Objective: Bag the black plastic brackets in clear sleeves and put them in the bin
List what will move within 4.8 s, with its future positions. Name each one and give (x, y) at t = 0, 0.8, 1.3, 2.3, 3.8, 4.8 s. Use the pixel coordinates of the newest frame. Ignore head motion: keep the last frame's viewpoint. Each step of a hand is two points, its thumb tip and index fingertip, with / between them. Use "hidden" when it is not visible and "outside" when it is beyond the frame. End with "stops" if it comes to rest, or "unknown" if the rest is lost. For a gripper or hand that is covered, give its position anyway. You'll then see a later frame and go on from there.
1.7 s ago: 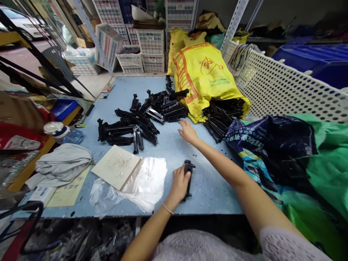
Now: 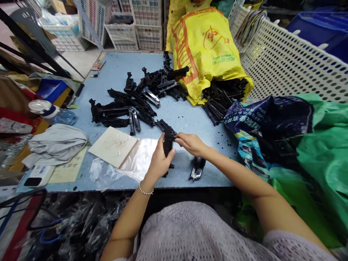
black plastic bracket: (168, 147) (183, 167) stops
black plastic bracket: (167, 130) (159, 143) (169, 143) hidden (190, 156) (190, 156)
black plastic bracket: hidden hidden hidden hidden (161, 146) (178, 164)
left hand: (174, 150)/(164, 134) (157, 140)/(156, 134) (176, 155)/(166, 142) unknown
right hand: (176, 142)/(177, 145) (166, 140)/(167, 142) (173, 127)/(176, 137) (176, 147)/(176, 154) (164, 134)/(166, 130) (136, 126)/(142, 130)

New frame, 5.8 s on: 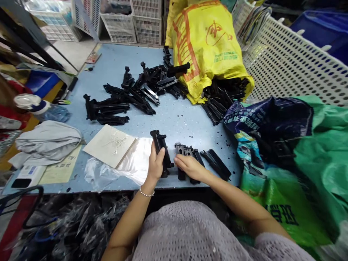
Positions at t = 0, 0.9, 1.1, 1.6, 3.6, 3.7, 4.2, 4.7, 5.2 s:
black plastic bracket: (181, 161) (181, 161) (181, 161) (181, 161) (181, 161) (181, 161) (177, 168) (163, 162) (158, 161)
black plastic bracket: hidden (160, 161) (164, 158) (164, 152) hidden hidden hidden hidden hidden
clear plastic sleeve: hidden hidden hidden hidden (143, 162) (143, 162) (148, 156) stops
right hand: (176, 159)/(178, 165) (171, 162)/(160, 146) (173, 170)/(173, 152) (171, 161)/(167, 157) (170, 182)/(167, 178) (182, 174)/(180, 170) (187, 167)/(190, 165) (175, 160)/(173, 153) (167, 145)/(162, 144)

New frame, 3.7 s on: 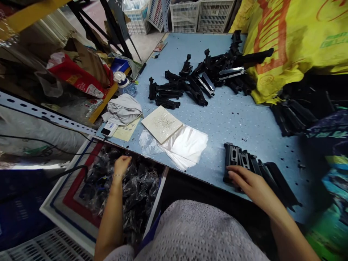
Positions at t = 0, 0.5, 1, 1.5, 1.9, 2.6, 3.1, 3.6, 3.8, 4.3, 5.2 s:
black plastic bracket: (246, 162) (246, 162) (246, 162) (246, 162) (246, 162) (246, 162) (246, 162) (232, 171) (219, 152) (201, 132) (202, 132)
black plastic bracket: (232, 161) (229, 163) (215, 151) (206, 149) (213, 142) (199, 144) hidden hidden hidden hidden hidden
clear plastic sleeve: (188, 146) (191, 143) (189, 142) (189, 143) (189, 143) (193, 141) hidden hidden hidden hidden hidden
left hand: (135, 156)/(133, 158) (191, 149)/(190, 151) (196, 148)/(195, 149) (190, 145)/(190, 144) (192, 147)/(195, 143) (192, 156)/(203, 141) unknown
right hand: (227, 173)/(223, 168) (233, 168)/(236, 169) (221, 157)/(220, 149) (215, 139)/(208, 137) (222, 150)/(218, 150) (206, 151)/(205, 154) (241, 165)/(227, 161) (234, 158)/(221, 155) (230, 150)/(223, 145) (205, 142)/(201, 145) (203, 142)/(199, 143)

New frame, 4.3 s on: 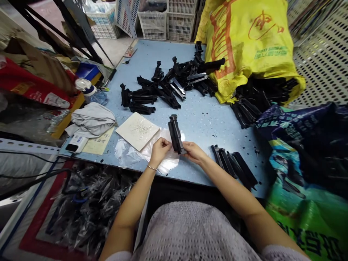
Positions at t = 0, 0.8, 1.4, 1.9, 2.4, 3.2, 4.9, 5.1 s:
black plastic bracket: (225, 162) (225, 162) (225, 162) (225, 162) (222, 164) (192, 140) hidden hidden
black plastic bracket: (176, 135) (176, 135) (177, 153) (125, 193) hidden hidden hidden hidden
clear plastic sleeve: (168, 149) (168, 149) (171, 148) (124, 190) hidden hidden hidden hidden
left hand: (170, 144)/(167, 145) (165, 146)/(168, 146) (162, 152)/(167, 136) (129, 191)/(131, 184) (129, 178)/(123, 185) (175, 145)/(169, 144) (105, 188)/(97, 194) (154, 174)/(155, 172)
right hand: (181, 144)/(178, 147) (179, 144)/(176, 145) (182, 159)/(182, 163) (195, 163)/(190, 160) (226, 170)/(229, 169) (189, 145)/(186, 146) (179, 151)/(174, 139) (177, 151)/(172, 139)

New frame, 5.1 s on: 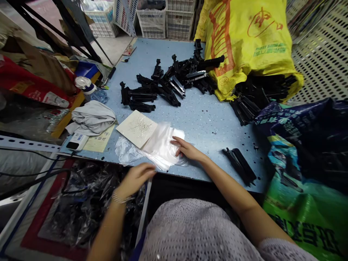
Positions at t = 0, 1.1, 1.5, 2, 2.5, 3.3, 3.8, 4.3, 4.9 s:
black plastic bracket: (241, 166) (207, 153) (196, 149) (203, 136) (210, 136) (200, 143) (132, 189) hidden hidden
clear plastic sleeve: (165, 145) (167, 143) (169, 141) (171, 141) (176, 142) (185, 145) (143, 183) hidden hidden
left hand: (155, 170)/(155, 169) (180, 150)/(177, 150) (180, 147)/(180, 141) (183, 146)/(176, 143) (180, 145)/(184, 145) (191, 169)/(207, 161) (143, 194)/(147, 184) (103, 188)/(99, 187) (147, 108)/(142, 99)

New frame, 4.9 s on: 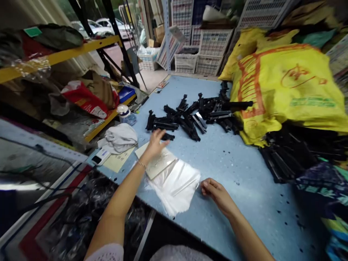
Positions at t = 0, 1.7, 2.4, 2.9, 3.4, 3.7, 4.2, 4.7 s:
black plastic bracket: hidden (225, 228) outside stops
black plastic bracket: hidden (263, 171) (261, 174) (259, 220) (226, 205) (236, 227) outside outside
black plastic bracket: hidden (219, 148) (219, 148) (219, 148) (219, 148) (213, 145) (218, 163) (216, 196)
left hand: (167, 141)/(163, 131) (218, 201)/(210, 178) (223, 194)/(220, 181) (227, 193)/(225, 183) (211, 189)/(206, 174) (219, 201)/(210, 184) (216, 163)/(214, 159) (221, 195)/(220, 179)
right hand: (203, 183)/(203, 187) (210, 229)/(210, 225) (250, 176)/(249, 177) (241, 181)/(232, 189) (218, 176)/(216, 182) (219, 151)/(219, 148) (218, 169)/(217, 171) (230, 179)/(223, 180)

